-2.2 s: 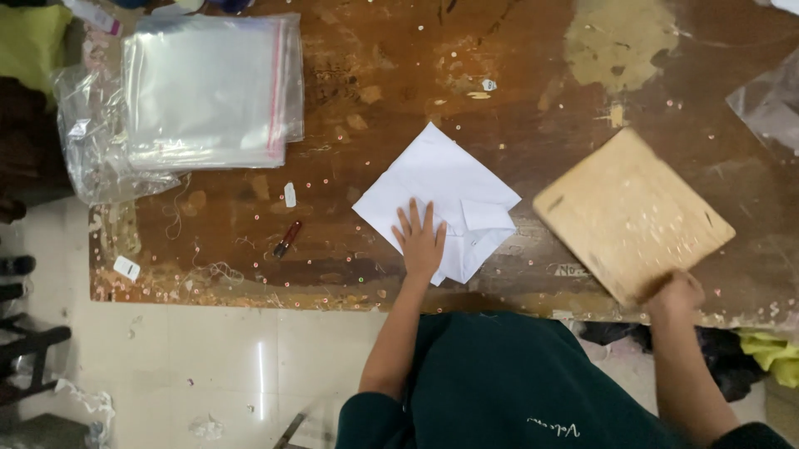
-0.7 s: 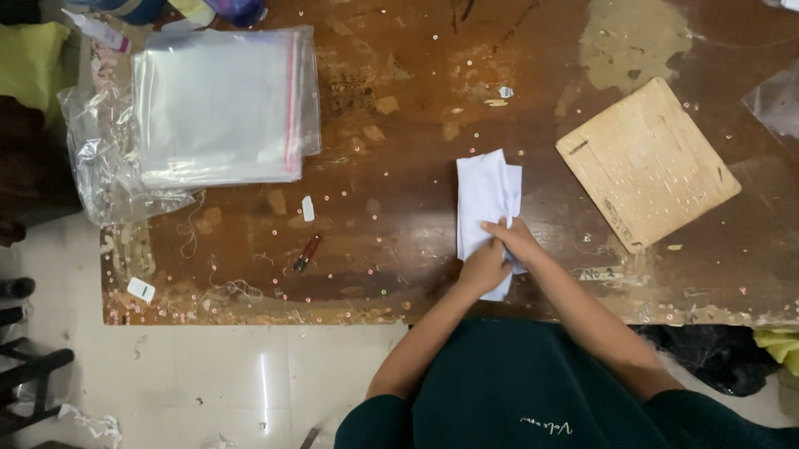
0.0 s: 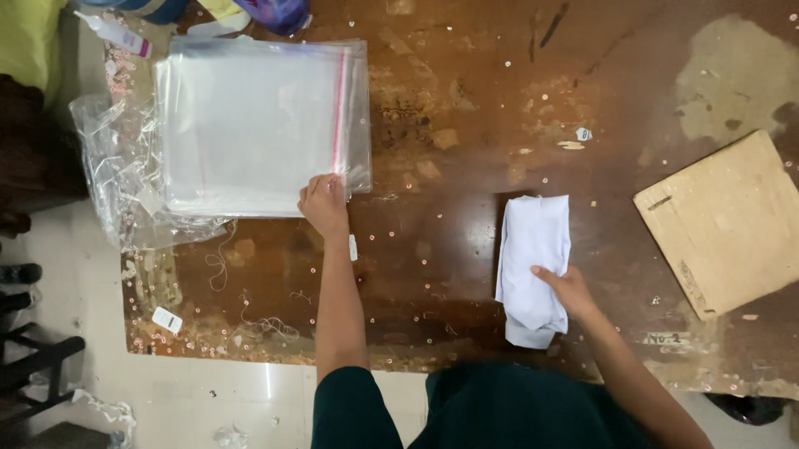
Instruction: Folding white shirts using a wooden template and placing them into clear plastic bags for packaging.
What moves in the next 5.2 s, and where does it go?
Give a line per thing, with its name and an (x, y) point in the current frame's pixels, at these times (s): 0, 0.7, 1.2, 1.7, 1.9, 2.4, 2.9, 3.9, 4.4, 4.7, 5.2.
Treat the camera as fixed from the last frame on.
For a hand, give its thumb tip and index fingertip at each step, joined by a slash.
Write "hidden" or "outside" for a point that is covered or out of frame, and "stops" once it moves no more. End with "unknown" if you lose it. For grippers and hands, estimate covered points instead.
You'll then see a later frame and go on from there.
folded white shirt: (534, 267) (577, 291) (658, 338) (649, 345) (630, 377) (584, 313) (576, 284) (601, 302) (603, 301) (593, 274) (588, 257)
clear plastic bag: (256, 128) (425, 248) (479, 301) (492, 303) (549, 313) (590, 296) (604, 313) (607, 309) (603, 301) (593, 274) (592, 261)
left hand: (339, 182)/(336, 179) (493, 299)/(490, 294) (558, 350)/(552, 331) (556, 316)/(565, 296) (596, 360)/(610, 348) (675, 397)/(681, 377) outside (571, 350)/(544, 318) (571, 360)/(537, 342) (640, 342)/(617, 315) (577, 360)/(542, 325)
right hand: (532, 266)/(539, 270) (576, 291)/(579, 296) (657, 339)/(658, 341) (658, 372)/(654, 356) (644, 398)/(633, 383) (603, 350)/(605, 339) (576, 314)/(582, 297) (597, 341)/(618, 308) (605, 352)/(621, 322) (616, 335)/(620, 304) (609, 343)/(597, 329)

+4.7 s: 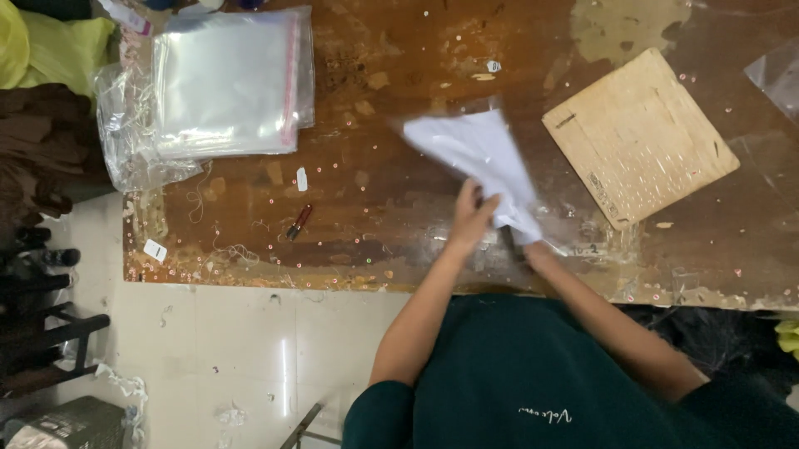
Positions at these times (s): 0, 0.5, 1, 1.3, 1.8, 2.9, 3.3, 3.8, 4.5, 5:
folded white shirt: (481, 162) (476, 150) (475, 119) (478, 128) (478, 133) (472, 138) (473, 138) (467, 150) (467, 158) (471, 157)
clear plastic bag: (481, 162) (480, 153) (477, 129) (480, 138) (481, 142) (472, 150) (473, 148) (467, 150) (469, 161) (471, 157)
left hand: (501, 199)/(490, 185) (463, 233)/(436, 207) (435, 217)/(426, 193) (442, 230)/(441, 224) (444, 236)/(447, 226) (410, 217)/(413, 217) (417, 243)/(426, 230) (419, 227)/(415, 228) (479, 242)/(476, 212) (437, 232)/(439, 213)
right hand: (519, 230)/(526, 206) (510, 235)/(506, 229) (510, 218)/(526, 178) (489, 240)/(491, 217) (449, 245)/(451, 241) outside (556, 220)/(544, 205) (542, 209)/(544, 211) (474, 246)/(470, 218) (506, 228)/(521, 193)

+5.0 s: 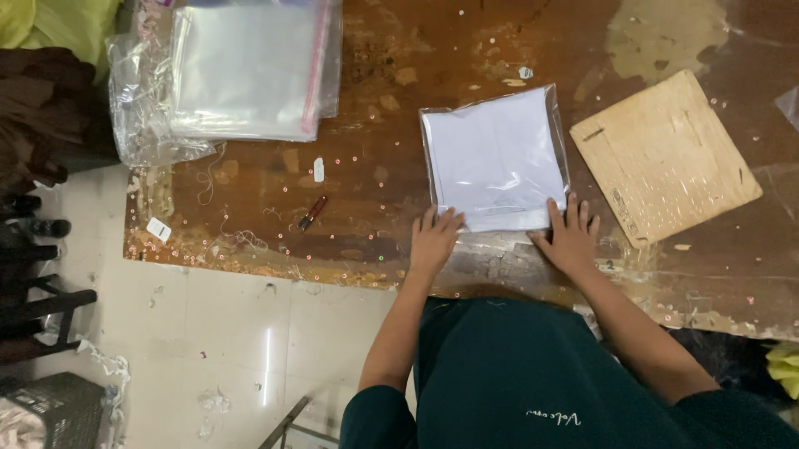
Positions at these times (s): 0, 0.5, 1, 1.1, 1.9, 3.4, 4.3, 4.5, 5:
folded white shirt: (493, 161) (468, 154) (465, 196) (465, 201) outside stops
clear plastic bag: (493, 161) (468, 154) (467, 197) (468, 202) outside stops
left hand: (458, 233)/(462, 215) (552, 221)/(566, 214) (496, 251)/(492, 219) (500, 256)/(498, 224) (498, 232)/(496, 214) (504, 386)/(519, 382) outside outside outside
right hand: (530, 235)/(548, 201) (470, 257)/(479, 244) (518, 182)/(536, 172) (494, 180)/(505, 167) (557, 63)/(558, 40) (514, 379)/(537, 364) outside outside outside

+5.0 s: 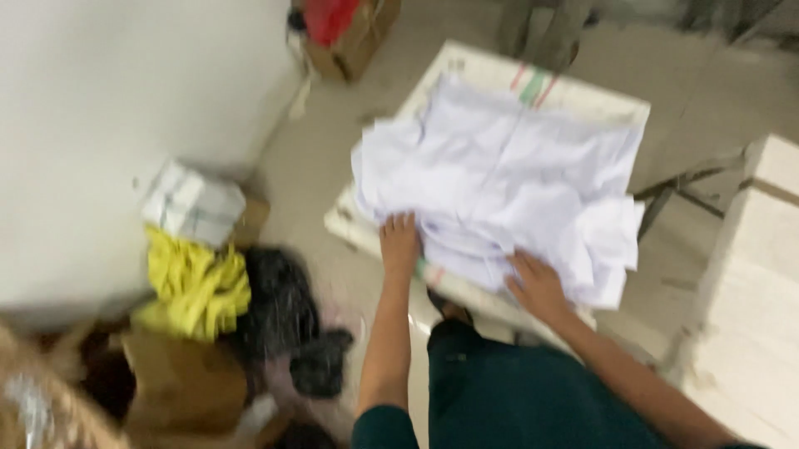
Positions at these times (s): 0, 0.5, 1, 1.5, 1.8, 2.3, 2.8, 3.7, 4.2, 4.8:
white short-sleeved shirt: (499, 187) (496, 174) (485, 192) (437, 338) outside outside outside outside stops
left hand: (413, 228)/(410, 211) (396, 193)/(404, 188) (365, 245)/(369, 242) outside outside outside outside outside outside outside
right hand: (509, 273)/(507, 253) (522, 259)/(524, 242) (541, 283)/(541, 280) (541, 410)/(535, 406) (471, 431)/(470, 433) outside outside outside outside outside

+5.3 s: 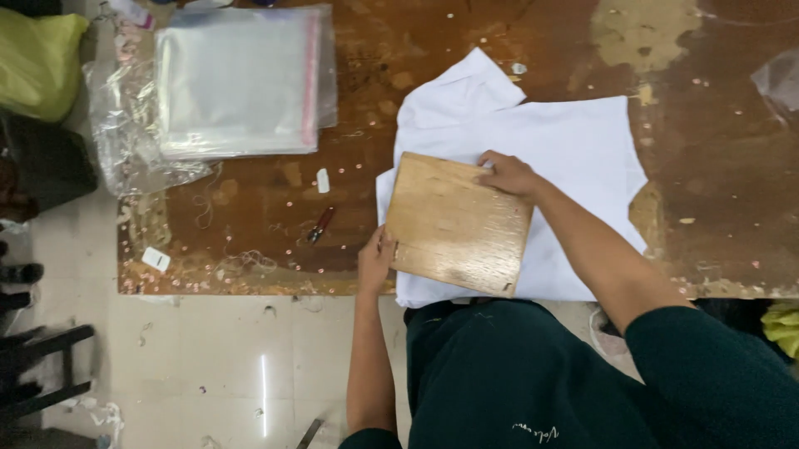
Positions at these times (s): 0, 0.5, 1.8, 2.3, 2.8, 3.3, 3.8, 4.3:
square wooden folding board: (459, 223) (435, 209) (428, 196) stops
white short-sleeved shirt: (531, 200) (531, 200) (517, 198) (524, 199) (526, 187) (524, 183) stops
left hand: (388, 235)/(383, 223) (378, 240)/(368, 228) (416, 318)/(413, 304) (422, 250)/(414, 231) (457, 265)/(460, 248) (454, 247)/(464, 230) (468, 259)/(470, 252) (447, 249)/(446, 242)
right hand: (481, 176)/(481, 162) (484, 234)/(485, 213) (603, 294)/(599, 279) (648, 263)/(646, 255) (575, 265)/(581, 250) (557, 260)/(570, 236) (514, 180)/(509, 172) (538, 250)/(525, 232)

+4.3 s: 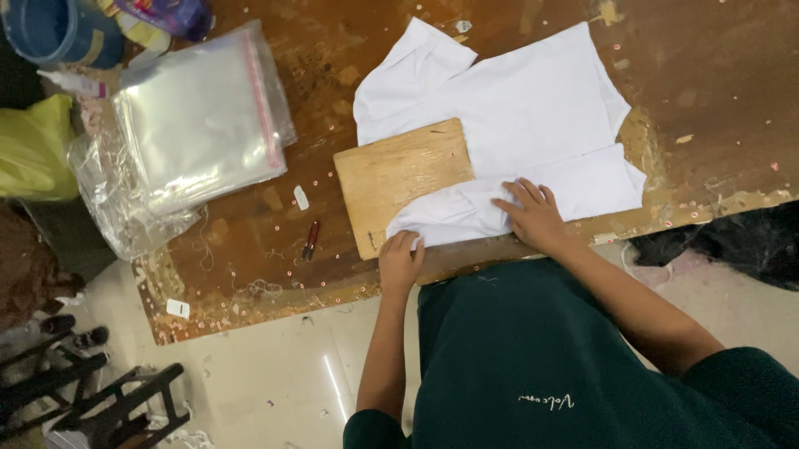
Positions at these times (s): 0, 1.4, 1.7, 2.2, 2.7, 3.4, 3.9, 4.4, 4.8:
white short-sleeved shirt: (493, 143) (483, 114) (491, 135) (494, 172) (496, 179) (488, 176) (482, 176) (488, 177) (496, 173)
left hand: (422, 242)/(420, 235) (401, 107)/(389, 92) (371, 99)/(367, 109) (381, 190)/(378, 185) (389, 191)/(383, 191) (397, 186)/(392, 184) (401, 225)/(404, 224) (462, 233)/(457, 207) (491, 215)/(472, 192)
right hand: (516, 219)/(498, 204) (530, 52)/(530, 21) (548, 62)/(549, 55) (589, 145)/(588, 139) (580, 147)/(585, 133) (447, 142)/(451, 135) (477, 172)/(459, 165) (483, 185)/(483, 159) (576, 115)/(587, 87)

